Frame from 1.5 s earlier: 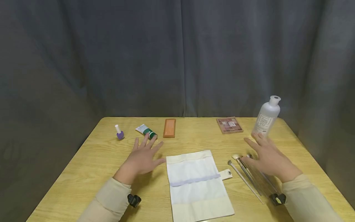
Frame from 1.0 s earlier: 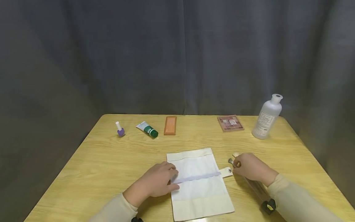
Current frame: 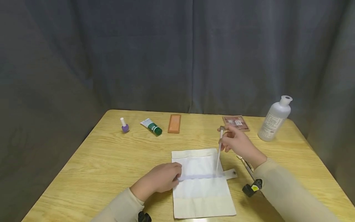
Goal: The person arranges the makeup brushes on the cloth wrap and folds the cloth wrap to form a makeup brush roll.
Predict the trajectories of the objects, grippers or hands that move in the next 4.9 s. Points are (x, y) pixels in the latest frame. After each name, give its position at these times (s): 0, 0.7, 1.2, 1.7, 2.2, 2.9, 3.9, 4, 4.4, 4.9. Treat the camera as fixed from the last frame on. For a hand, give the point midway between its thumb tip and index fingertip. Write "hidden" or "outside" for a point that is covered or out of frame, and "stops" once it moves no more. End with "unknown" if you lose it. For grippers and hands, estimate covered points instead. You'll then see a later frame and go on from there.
white makeup brush with gray-brown bristles: (220, 150) (191, 152) (184, 154) (182, 158) (180, 168) (181, 179) (181, 191) stops
left hand: (178, 177) (180, 175) (181, 176) (181, 177) (182, 175) (181, 174) (183, 173) (185, 173) (187, 176) (189, 177)
right hand: (217, 134) (195, 131) (185, 134) (182, 139) (180, 148) (180, 161) (209, 146) (218, 146) (241, 160) (243, 163)

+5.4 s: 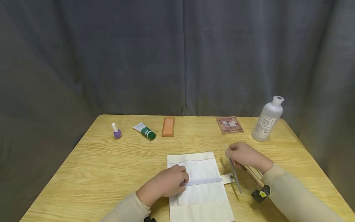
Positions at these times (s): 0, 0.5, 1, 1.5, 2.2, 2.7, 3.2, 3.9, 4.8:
gray makeup brush with cream bristles: (234, 172) (212, 149) (196, 147) (190, 155) (188, 165) (188, 175) (189, 184) (190, 188) (191, 198)
left hand: (185, 182) (185, 180) (187, 179) (187, 179) (188, 180) (189, 178) (189, 178) (190, 178) (194, 180)
right hand: (228, 154) (210, 135) (198, 133) (192, 139) (187, 145) (186, 154) (186, 161) (188, 166) (209, 158)

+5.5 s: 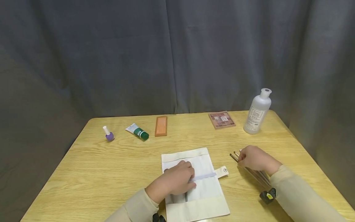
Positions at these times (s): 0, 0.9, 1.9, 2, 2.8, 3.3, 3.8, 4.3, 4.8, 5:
beige makeup brush with dark tip: (246, 171) (224, 161) (190, 149) (189, 151) (190, 158) (191, 164) (191, 173) (193, 182) (193, 186) (194, 186)
right hand: (236, 161) (217, 146) (190, 130) (190, 131) (187, 139) (189, 144) (189, 152) (191, 158) (191, 163) (191, 163)

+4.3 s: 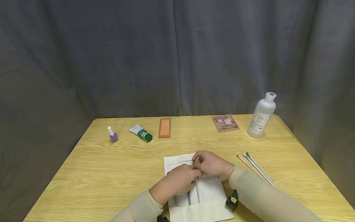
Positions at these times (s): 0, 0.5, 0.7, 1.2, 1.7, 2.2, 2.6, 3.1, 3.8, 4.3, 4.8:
beige makeup brush with dark tip: (197, 184) (197, 188) (198, 188) (198, 190) (193, 194) stops
thin cream makeup brush with gold ferrule: (252, 170) (252, 170) (252, 170) (252, 170) (252, 170) (252, 170) (263, 170) (246, 169) (214, 154) (202, 148) (200, 153)
right hand: (194, 160) (195, 165) (194, 165) (197, 165) (227, 153) (244, 162) (242, 163) (229, 155) (209, 138) (201, 130) (199, 133)

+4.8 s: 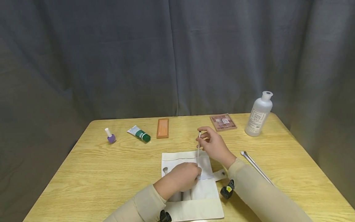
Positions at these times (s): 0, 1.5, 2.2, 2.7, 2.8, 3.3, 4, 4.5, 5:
thin cream makeup brush with gold ferrule: (198, 153) (198, 176) (200, 184) (199, 188) (199, 188) (199, 194) stops
pale lavender makeup brush with silver ferrule: (257, 168) (257, 168) (257, 168) (257, 168) (257, 168) (257, 168) (257, 168) (257, 168) (270, 171)
right hand: (197, 133) (195, 153) (200, 162) (198, 165) (198, 165) (211, 162) (241, 156) (245, 161) (246, 160)

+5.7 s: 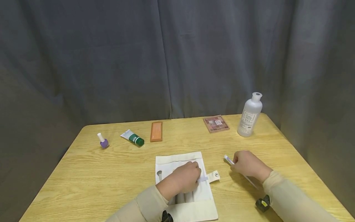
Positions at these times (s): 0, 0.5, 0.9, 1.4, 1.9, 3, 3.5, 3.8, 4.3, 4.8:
pale lavender makeup brush with silver ferrule: (242, 173) (222, 158) (213, 145) (198, 147) (194, 154) (195, 159) (196, 165) (196, 167) (196, 175) (196, 179)
right hand: (231, 163) (216, 139) (213, 127) (199, 130) (193, 136) (195, 142) (194, 147) (194, 150) (195, 154) (195, 157)

